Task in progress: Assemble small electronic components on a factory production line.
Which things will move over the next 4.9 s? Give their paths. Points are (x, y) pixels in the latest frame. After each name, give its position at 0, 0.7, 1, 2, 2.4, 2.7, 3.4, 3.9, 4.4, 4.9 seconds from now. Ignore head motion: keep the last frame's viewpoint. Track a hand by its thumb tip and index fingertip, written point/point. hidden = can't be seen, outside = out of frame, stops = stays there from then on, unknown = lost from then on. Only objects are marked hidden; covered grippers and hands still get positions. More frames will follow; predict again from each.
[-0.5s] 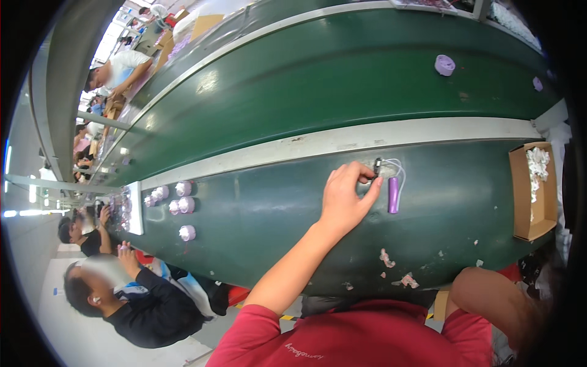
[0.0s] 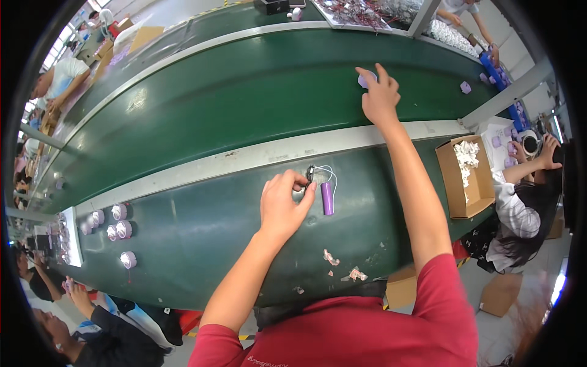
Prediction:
small black circuit board: (310, 174) (298, 174) (306, 179) (308, 182) (312, 182) (315, 182) (316, 181) (316, 183) (320, 189) (342, 210)
purple battery with white wires: (327, 198) (327, 198) (327, 198) (329, 198) (325, 203) (325, 203) (325, 202) (325, 203) (329, 205) (353, 213)
round purple housing with white fan: (365, 80) (366, 145) (357, 145) (353, 150) (353, 150) (353, 150) (353, 150) (353, 150) (351, 162) (336, 167)
left hand: (312, 187)/(303, 184) (300, 177)/(293, 172) (307, 184)/(301, 178) (312, 184)/(304, 184) (316, 183)/(307, 185) (319, 183)/(309, 185) (318, 183)/(309, 185) (318, 186)/(309, 188) (323, 192)/(313, 191) (345, 213)/(337, 209)
right hand: (370, 95)/(359, 72) (360, 153)/(358, 131) (358, 151)/(354, 131) (339, 168)/(337, 159) (331, 173)/(332, 167) (330, 174)/(332, 168) (330, 174)/(331, 168) (330, 176)/(332, 171) (347, 171)/(352, 145) (352, 172)/(348, 145)

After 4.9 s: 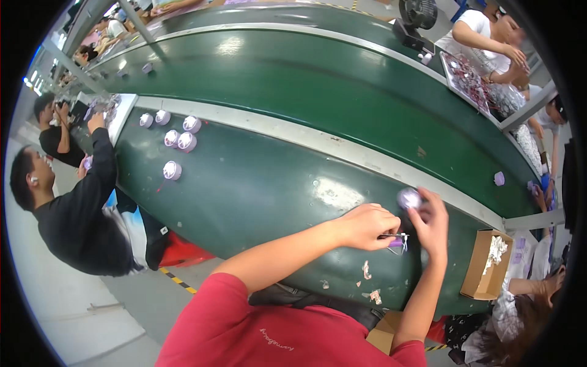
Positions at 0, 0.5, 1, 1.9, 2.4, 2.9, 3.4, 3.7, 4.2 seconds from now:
small black circuit board: (392, 236) (390, 228) (397, 216) (377, 209) (388, 210) (392, 207) (380, 204) stops
purple battery with white wires: (396, 243) (389, 241) (392, 239) (380, 234) (387, 236) (391, 232) (379, 231) stops
round purple housing with white fan: (409, 198) (197, 147) stops
round purple housing with white fan: (499, 179) (499, 179) (499, 179) (491, 168) (477, 166) (443, 182) (410, 200) stops
left hand: (392, 239)/(389, 232) (391, 233)/(387, 226) (394, 219)/(393, 212) (386, 212)/(381, 205) (391, 212)/(387, 205) (393, 209)/(389, 203) (384, 205)/(378, 199) (384, 205)/(378, 198) (380, 205)/(374, 200)
right hand: (412, 210)/(420, 187) (408, 198)/(407, 190) (411, 200)/(408, 196) (479, 175)/(485, 157) (481, 175)/(482, 159) (438, 186)/(443, 170) (429, 201)/(432, 190) (408, 219)/(410, 208) (392, 212)/(394, 207)

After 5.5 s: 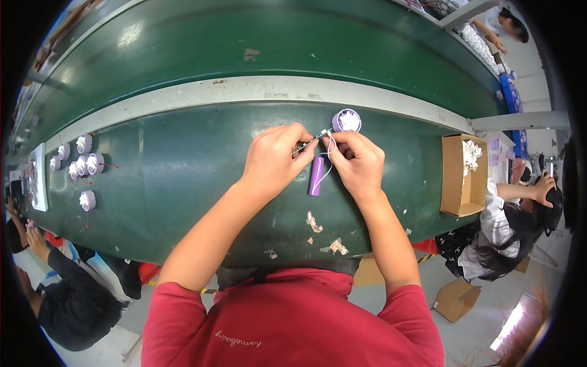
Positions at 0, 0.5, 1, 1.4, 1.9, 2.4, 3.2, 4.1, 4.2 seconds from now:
small black circuit board: (310, 142) (309, 142) (309, 142) (310, 140) (309, 142) (309, 143) (308, 143) (316, 169) (316, 169)
purple battery with white wires: (316, 176) (315, 176) (316, 177) (316, 177) (316, 177) (317, 177) (315, 179) (333, 185) (332, 186)
round purple housing with white fan: (347, 122) (347, 122) (347, 122) (347, 122) (347, 122) (347, 122) (347, 122) (280, 120) (246, 119)
left hand: (310, 144)/(301, 141) (309, 143)/(301, 141) (308, 143)/(300, 141) (310, 143)/(301, 140) (310, 143)/(302, 140) (312, 145)/(303, 141) (311, 145)/(301, 142) (321, 175)/(312, 167) (321, 174)/(312, 167)
right hand: (325, 140)/(331, 136) (324, 141)/(332, 139) (322, 141)/(330, 139) (325, 140)/(331, 138) (325, 140)/(332, 136) (325, 140)/(332, 137) (324, 140)/(331, 137) (334, 142)/(339, 101) (338, 137)/(339, 101)

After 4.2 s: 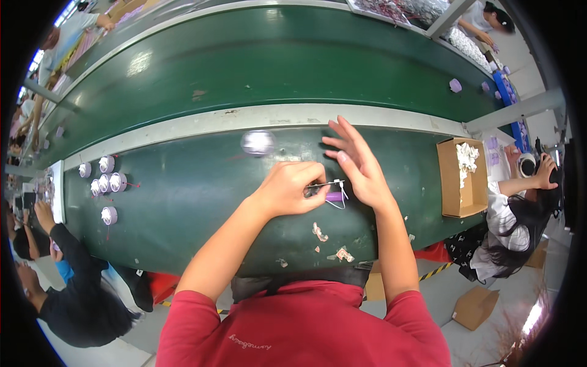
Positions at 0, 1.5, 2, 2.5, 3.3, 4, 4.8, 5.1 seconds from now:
small black circuit board: (322, 184) (313, 169) (313, 173) (313, 171) (307, 171) (302, 170) (309, 172) (307, 170)
round purple housing with white fan: (258, 142) (115, 161) stops
left hand: (326, 189)/(317, 183) (317, 172)/(308, 168) (319, 173)/(310, 170) (317, 171)/(308, 168) (313, 172)/(303, 168) (306, 171)/(298, 168) (313, 175)/(304, 171) (311, 171)/(302, 168)

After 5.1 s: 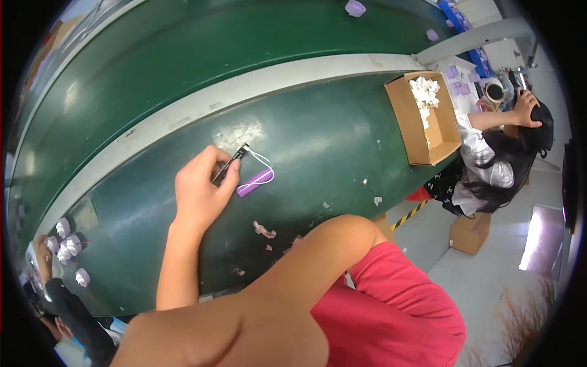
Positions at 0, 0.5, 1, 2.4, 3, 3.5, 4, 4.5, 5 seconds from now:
small black circuit board: (230, 164) (228, 162) hidden (238, 162) (239, 161) (240, 163) (239, 162) (241, 161) (245, 157)
round purple housing with white fan: (355, 8) (355, 8) (355, 8) (355, 8) (355, 8) (355, 8) (355, 8) (355, 8) (300, 5)
left hand: (236, 164)/(224, 165) (232, 164)/(221, 165) (249, 170)/(242, 174) (248, 161)/(236, 160) (247, 161)/(234, 162) (246, 163)/(234, 162) (244, 163)/(232, 163) (245, 163)/(233, 163) (247, 160)/(234, 158)

